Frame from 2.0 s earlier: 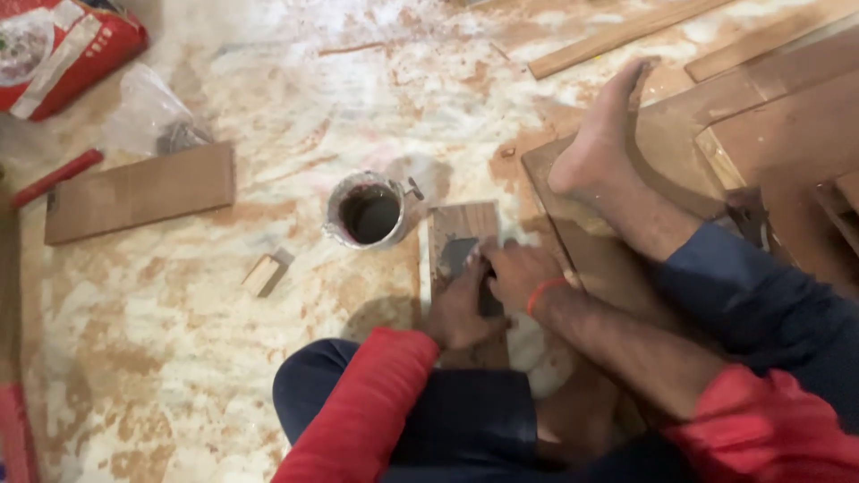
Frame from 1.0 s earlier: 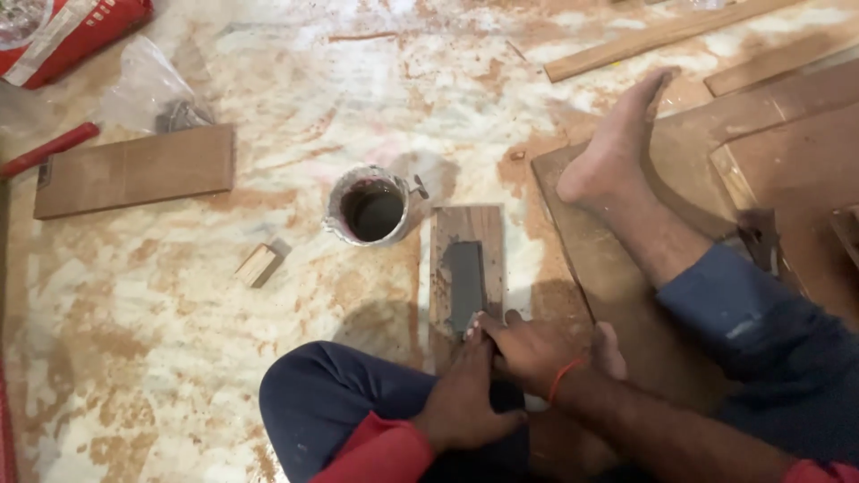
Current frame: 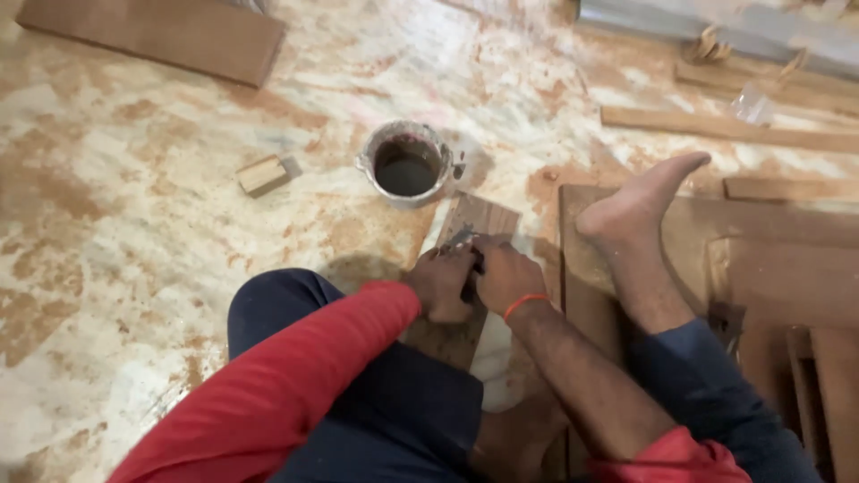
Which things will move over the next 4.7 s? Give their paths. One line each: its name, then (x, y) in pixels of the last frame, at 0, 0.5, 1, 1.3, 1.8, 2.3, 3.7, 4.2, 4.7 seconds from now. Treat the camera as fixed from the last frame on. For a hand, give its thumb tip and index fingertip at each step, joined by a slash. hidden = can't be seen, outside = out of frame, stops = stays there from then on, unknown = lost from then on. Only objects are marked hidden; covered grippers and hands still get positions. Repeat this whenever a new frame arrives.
slotted metal hand plane blade: (472, 271) (476, 269) (477, 278) (497, 260) (500, 251) (486, 135) hidden hidden hidden
left hand: (475, 311)/(473, 249) (473, 314)/(473, 252) (483, 313)/(480, 262) (500, 311)/(501, 241) (489, 263)/(496, 246) (474, 164)/(466, 154) unknown
right hand: (474, 272)/(475, 247) (481, 268)/(478, 245) (478, 283)/(480, 254) (500, 265)/(502, 242) (506, 257)/(510, 238) (596, 240)/(633, 213) (677, 181)/(705, 184) (705, 141)/(703, 156) (650, 237)/(606, 248)

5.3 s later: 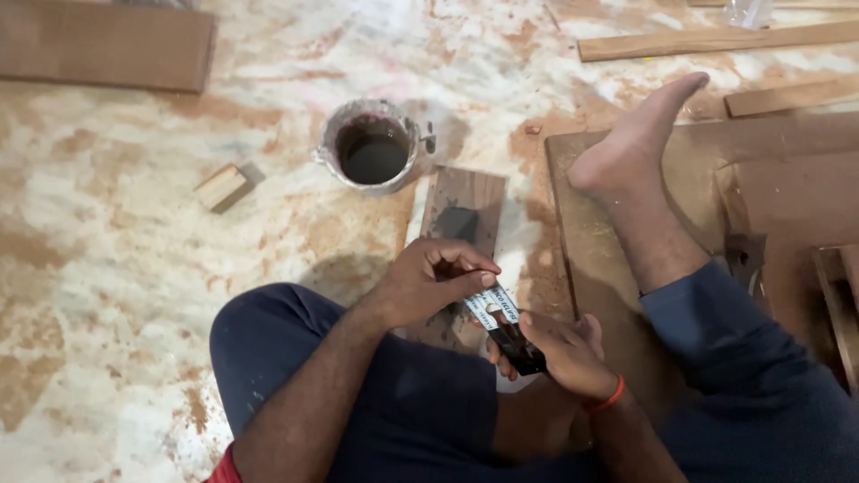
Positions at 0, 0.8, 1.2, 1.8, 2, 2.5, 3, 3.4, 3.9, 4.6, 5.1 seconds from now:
slotted metal hand plane blade: (505, 326) (514, 324) (511, 324) (512, 303) (493, 304) (492, 298) (485, 262) (485, 272) (495, 250) (498, 292) (505, 263)
left hand: (488, 281)/(496, 271) (469, 295)/(498, 260) (475, 290)/(499, 264) (471, 283)/(475, 255) (454, 272)/(458, 250) (488, 341)/(481, 277) (489, 321)/(482, 259) (497, 343)/(480, 269) (504, 299)/(494, 238) (516, 341)/(486, 269) (518, 312)/(496, 248)
right hand: (525, 314)/(493, 339) (544, 316)/(495, 321) (532, 314)/(493, 309) (491, 325)/(521, 279) (481, 323)/(500, 276) (496, 303)/(477, 265) (491, 270)/(479, 249) (495, 291)/(480, 264) (489, 255)/(483, 227) (498, 289)/(489, 270) (508, 268)/(496, 249)

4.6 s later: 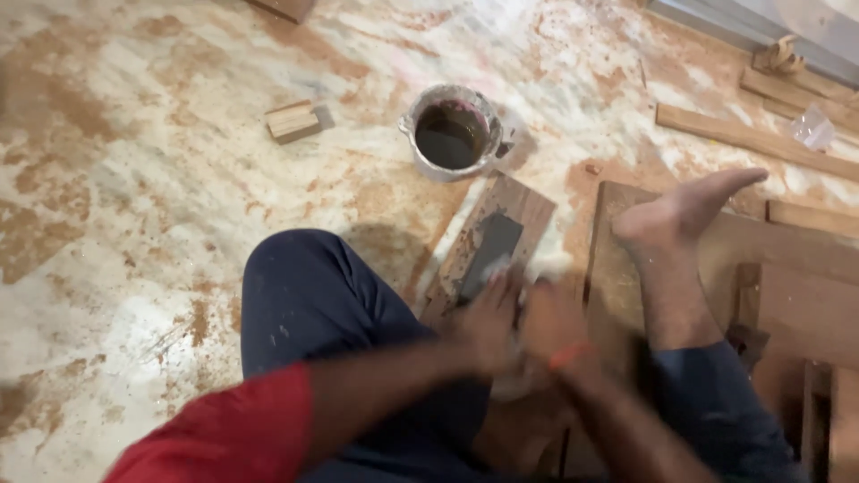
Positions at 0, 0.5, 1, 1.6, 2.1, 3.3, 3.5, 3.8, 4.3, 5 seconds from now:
slotted metal hand plane blade: (519, 301) (535, 276) (530, 273) (492, 324) (509, 283) (518, 303) (530, 275) (530, 273) (529, 275) (513, 285)
left hand: (521, 351)/(513, 276) (530, 325)/(530, 260) (533, 342)/(525, 264) (515, 378)/(505, 293) (516, 353)/(502, 267) (530, 370)/(517, 286) (532, 336)/(529, 261) (532, 336)/(524, 263) (520, 335)/(527, 261) (513, 349)/(506, 268)
right hand: (524, 297)/(519, 278) (540, 280)/(532, 260) (531, 282)/(526, 257) (513, 313)/(503, 282) (513, 286)/(503, 259) (518, 310)/(509, 287) (534, 278)/(530, 253) (534, 278)/(529, 252) (528, 285)/(529, 252) (516, 293)/(511, 276)

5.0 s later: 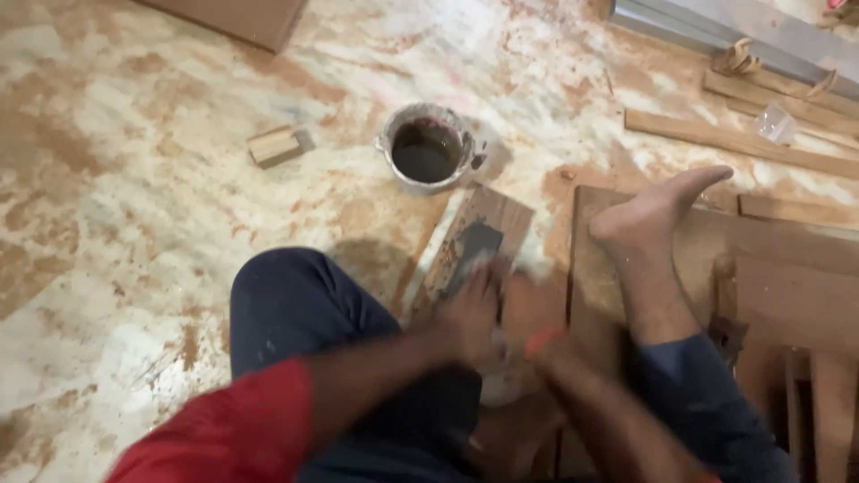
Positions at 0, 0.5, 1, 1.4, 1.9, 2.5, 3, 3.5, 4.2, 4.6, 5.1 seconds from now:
slotted metal hand plane blade: (498, 298) (508, 277) (537, 343) (536, 359) (535, 359) (563, 360) (583, 416) (570, 401) (566, 354) (570, 361) (573, 359)
dark grey sharpening stone: (470, 259) (470, 259) (470, 259) (470, 259) (470, 259) (470, 259) (470, 259) (470, 259) (476, 278) (483, 281) (480, 273)
left hand: (502, 361)/(490, 281) (512, 330)/(503, 260) (485, 308)/(475, 262) (499, 318)/(499, 293) (518, 313)/(519, 289) (509, 308)/(511, 270) (586, 389)/(618, 333) (564, 377)/(598, 335) (476, 299)/(467, 262) (491, 305)/(470, 262) (473, 291)/(460, 269)
right hand: (501, 305)/(495, 288) (506, 276)/(503, 253) (512, 351)/(557, 313) (513, 370)/(553, 331) (515, 373)/(551, 330) (546, 375)/(555, 333) (612, 404)/(549, 373) (585, 386)/(524, 378) (585, 343)/(553, 339) (587, 347)/(553, 346) (592, 349)/(557, 341)

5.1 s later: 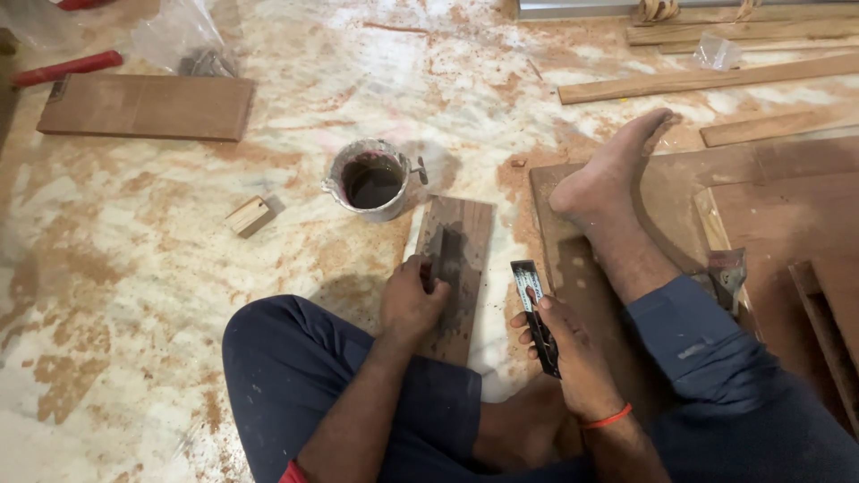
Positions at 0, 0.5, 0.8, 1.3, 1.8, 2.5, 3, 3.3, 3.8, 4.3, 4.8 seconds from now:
left hand: (441, 282)/(427, 266) (444, 287)/(427, 266) (462, 305)/(431, 263) (459, 304)/(433, 262) (444, 257)/(428, 223) (383, 179)/(383, 178) (428, 215)/(434, 208) (442, 271)/(458, 250) (479, 301)/(467, 251) (455, 305)/(454, 270) (383, 174)/(384, 173)
right hand: (547, 301)/(521, 305) (544, 302)/(519, 304) (542, 304)/(518, 308) (540, 301)/(516, 303) (544, 301)/(520, 307) (527, 307)/(508, 312) (538, 304)/(516, 317) (540, 304)/(516, 314) (542, 299)/(519, 305) (540, 298)/(518, 307) (529, 305)/(511, 309)

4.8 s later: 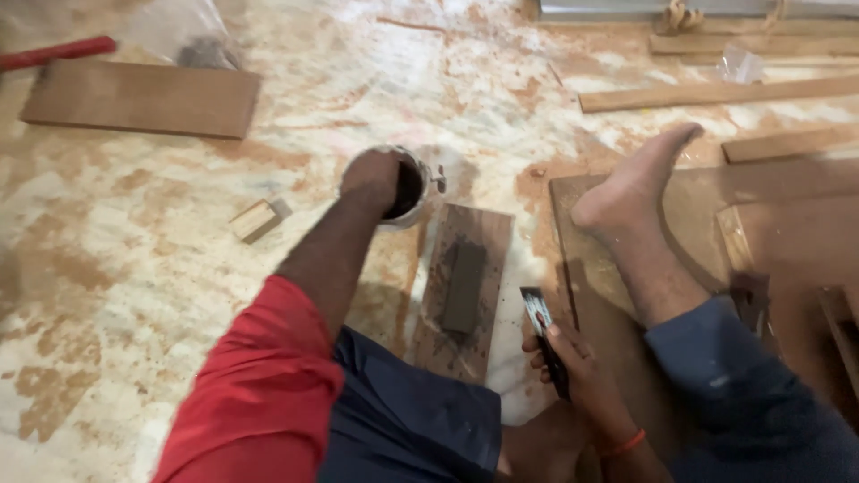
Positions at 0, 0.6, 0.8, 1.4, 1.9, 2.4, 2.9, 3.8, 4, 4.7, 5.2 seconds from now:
slotted metal hand plane blade: (546, 342) (489, 331) (494, 345) (492, 263) (484, 302) (470, 353) (487, 322) (507, 276) (499, 353) (502, 276) (506, 318)
left hand: (393, 181)/(394, 178) (459, 313)/(466, 297) (493, 388)/(477, 314) (505, 336)/(483, 267) (485, 357)/(474, 287) (496, 421)/(465, 333) (511, 386)/(477, 308) (520, 312)/(496, 260) (523, 387)/(490, 325) (519, 334)/(490, 269) (531, 380)/(506, 306)
right hand: (552, 330)/(530, 331) (479, 342)/(479, 302) (502, 334)/(490, 303) (498, 280)/(484, 261) (484, 297)/(475, 267) (479, 326)/(454, 303) (481, 325)/(458, 299) (512, 308)/(490, 265) (507, 344)/(493, 318) (496, 280)/(489, 251) (519, 316)/(512, 307)

